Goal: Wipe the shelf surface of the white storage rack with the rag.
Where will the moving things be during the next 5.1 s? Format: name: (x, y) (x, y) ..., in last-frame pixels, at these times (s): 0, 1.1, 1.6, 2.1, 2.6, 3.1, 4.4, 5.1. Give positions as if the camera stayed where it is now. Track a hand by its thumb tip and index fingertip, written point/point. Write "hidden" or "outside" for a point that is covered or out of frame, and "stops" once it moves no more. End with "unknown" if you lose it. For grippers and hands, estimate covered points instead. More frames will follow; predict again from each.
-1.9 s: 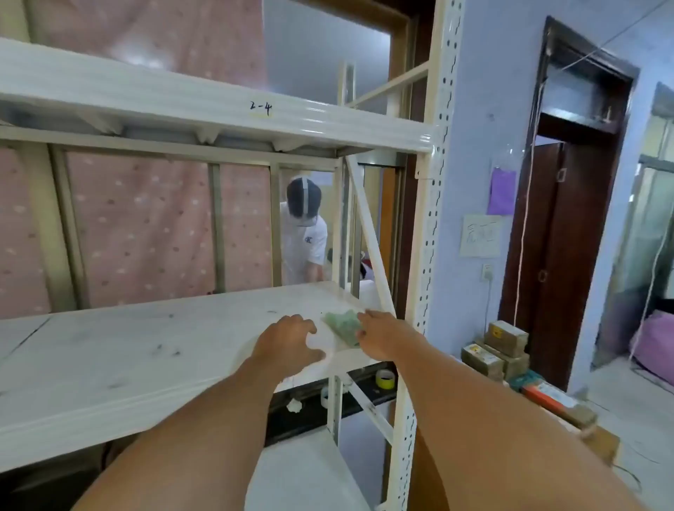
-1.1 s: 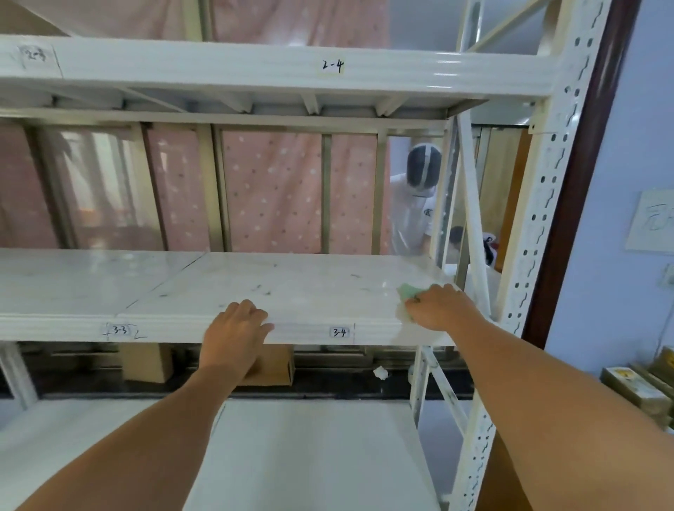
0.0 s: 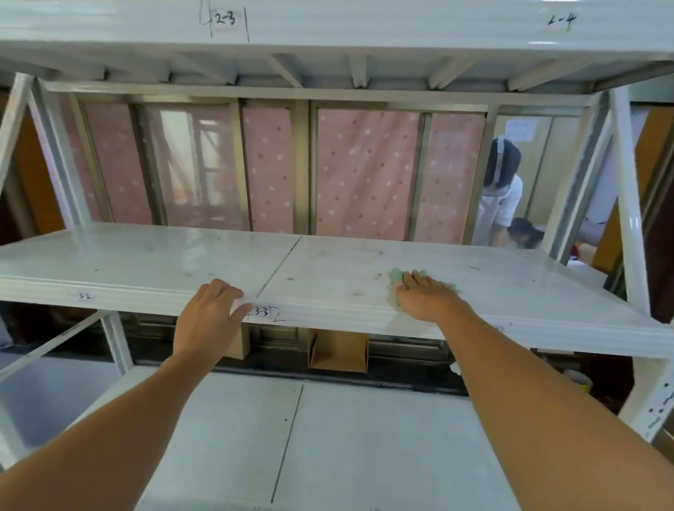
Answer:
small green rag: (405, 279) (258, 271) (199, 263) (153, 259) (85, 253) (19, 247) outside (71, 269)
left hand: (249, 303)/(242, 297) (129, 297)/(137, 289) (89, 289)/(99, 286) (41, 284)/(45, 281) outside outside outside (31, 282)/(45, 283)
right hand: (402, 281)/(409, 270) (244, 271)/(266, 260) (180, 266)/(210, 256) (131, 261)/(164, 251) (60, 257)/(98, 248) outside/(36, 242) outside (57, 293)/(57, 271)

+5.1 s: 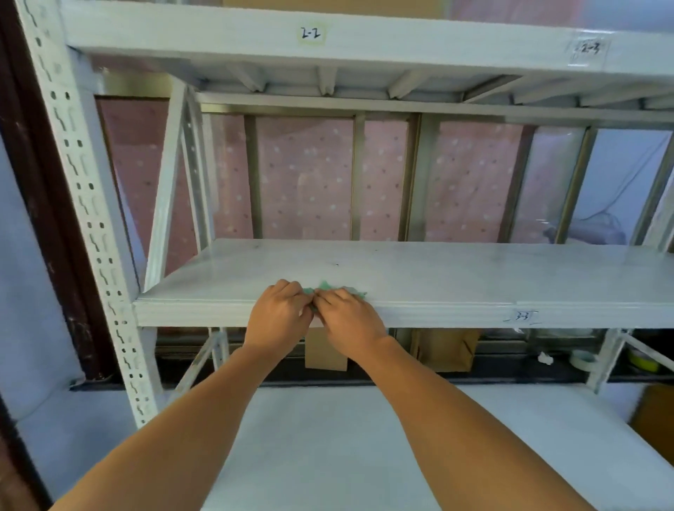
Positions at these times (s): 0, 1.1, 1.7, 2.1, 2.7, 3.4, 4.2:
small green rag: (330, 289) (578, 293) outside outside outside outside (666, 263)
left hand: (304, 305)/(308, 306) (568, 308)/(573, 312) outside outside outside outside outside
right hand: (323, 314)/(313, 292) (592, 324)/(573, 297) outside outside outside outside (665, 254)/(671, 271)

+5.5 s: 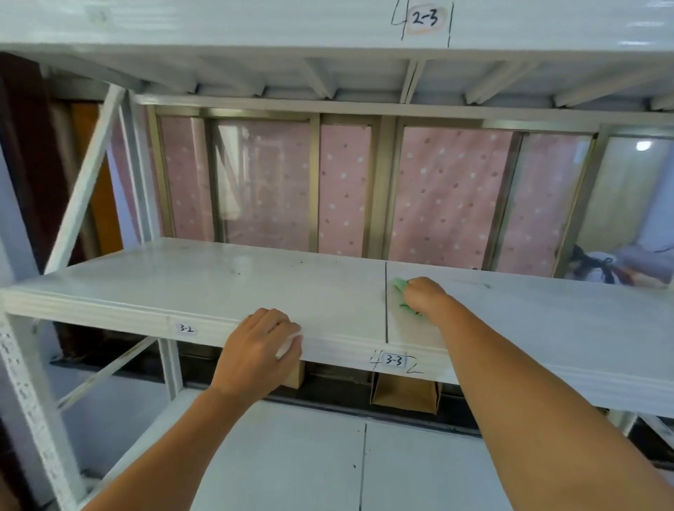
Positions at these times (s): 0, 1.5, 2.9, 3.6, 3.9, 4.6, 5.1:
small green rag: (402, 290) (254, 260) (104, 255) (96, 245) (104, 227) (128, 232) hidden
left hand: (295, 336)/(296, 331) (104, 303)/(105, 299) (35, 285)/(38, 295) (39, 286)/(34, 299) (57, 273)/(41, 288) (102, 261)/(97, 273) (92, 262)/(89, 274)
right hand: (400, 283)/(410, 300) (228, 258)/(254, 262) (102, 247)/(109, 262) (85, 228)/(91, 234) (86, 215)/(111, 216) (125, 229)/(133, 237) (122, 236)/(147, 231)

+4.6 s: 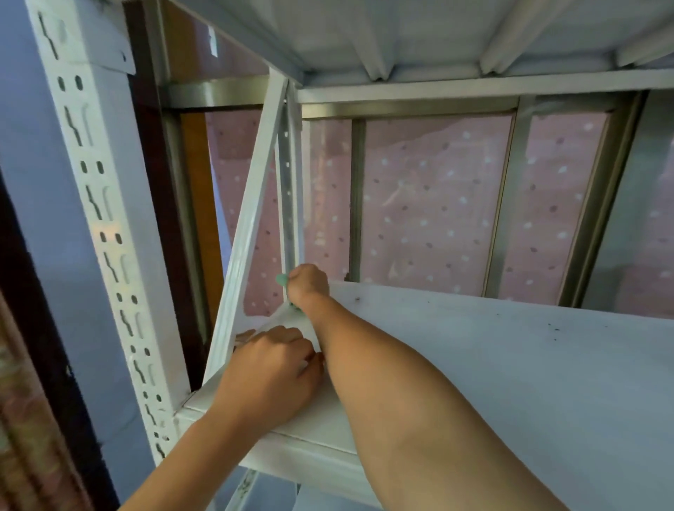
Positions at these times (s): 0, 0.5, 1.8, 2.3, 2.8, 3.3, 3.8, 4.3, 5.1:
small green rag: (284, 280) hidden (416, 296) (506, 308) (575, 317) (633, 327) outside outside outside
left hand: (312, 355)/(301, 373) (305, 361)/(297, 379) (426, 376)/(417, 364) (552, 403)/(533, 400) (667, 427)/(628, 428) outside outside outside outside
right hand: (281, 276)/(290, 287) (280, 287)/(300, 274) (396, 293)/(418, 291) (491, 307)/(503, 301) (562, 317)/(564, 309) (616, 325)/(621, 317) outside/(672, 323) outside outside

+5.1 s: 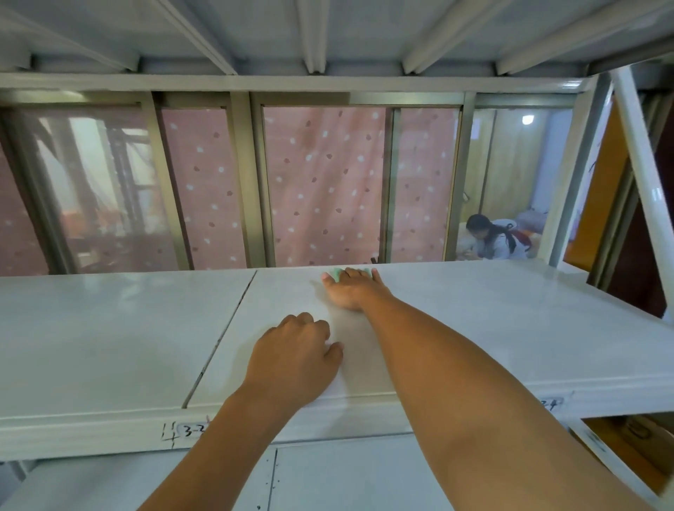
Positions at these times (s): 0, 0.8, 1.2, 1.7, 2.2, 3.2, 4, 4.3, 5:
small green rag: (345, 274) (369, 273) (440, 266) (512, 264) (565, 271) (578, 276) (658, 328) outside (653, 366)
left hand: (337, 336)/(326, 334) (405, 341)/(403, 348) (475, 320)/(463, 320) (529, 312)/(516, 329) (565, 325)/(541, 341) (619, 329)/(583, 347) (672, 381)/(623, 382) (636, 409)/(614, 398) (513, 416)/(510, 403)
right hand: (327, 274)/(344, 269) (359, 274)/(369, 268) (431, 268)/(433, 262) (506, 269)/(503, 264) (563, 274)/(560, 270) (597, 280)/(588, 274) (673, 324)/(647, 324) outside (661, 407)/(630, 369)

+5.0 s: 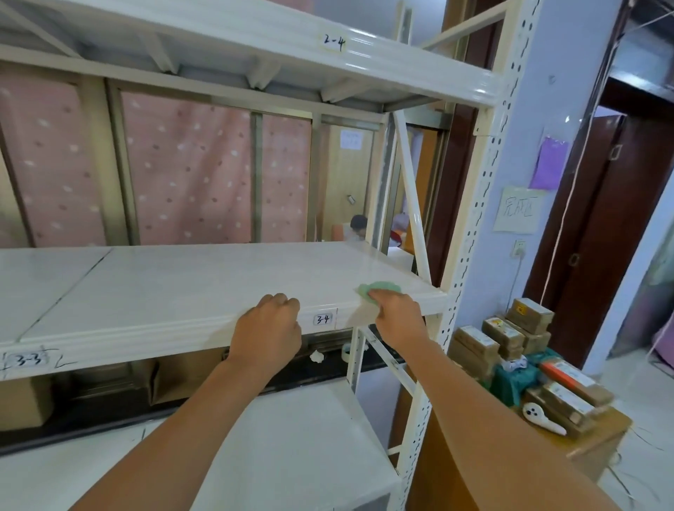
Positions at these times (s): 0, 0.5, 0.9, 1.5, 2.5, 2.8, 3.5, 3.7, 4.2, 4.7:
small green rag: (378, 290) (297, 294) (161, 309) outside outside outside hidden hidden outside outside
left hand: (288, 320)/(291, 316) (251, 331)/(258, 321) (83, 364)/(106, 343) outside outside outside unknown
right hand: (379, 311)/(370, 293) (295, 317)/(291, 311) (144, 338)/(140, 332) outside outside outside unknown

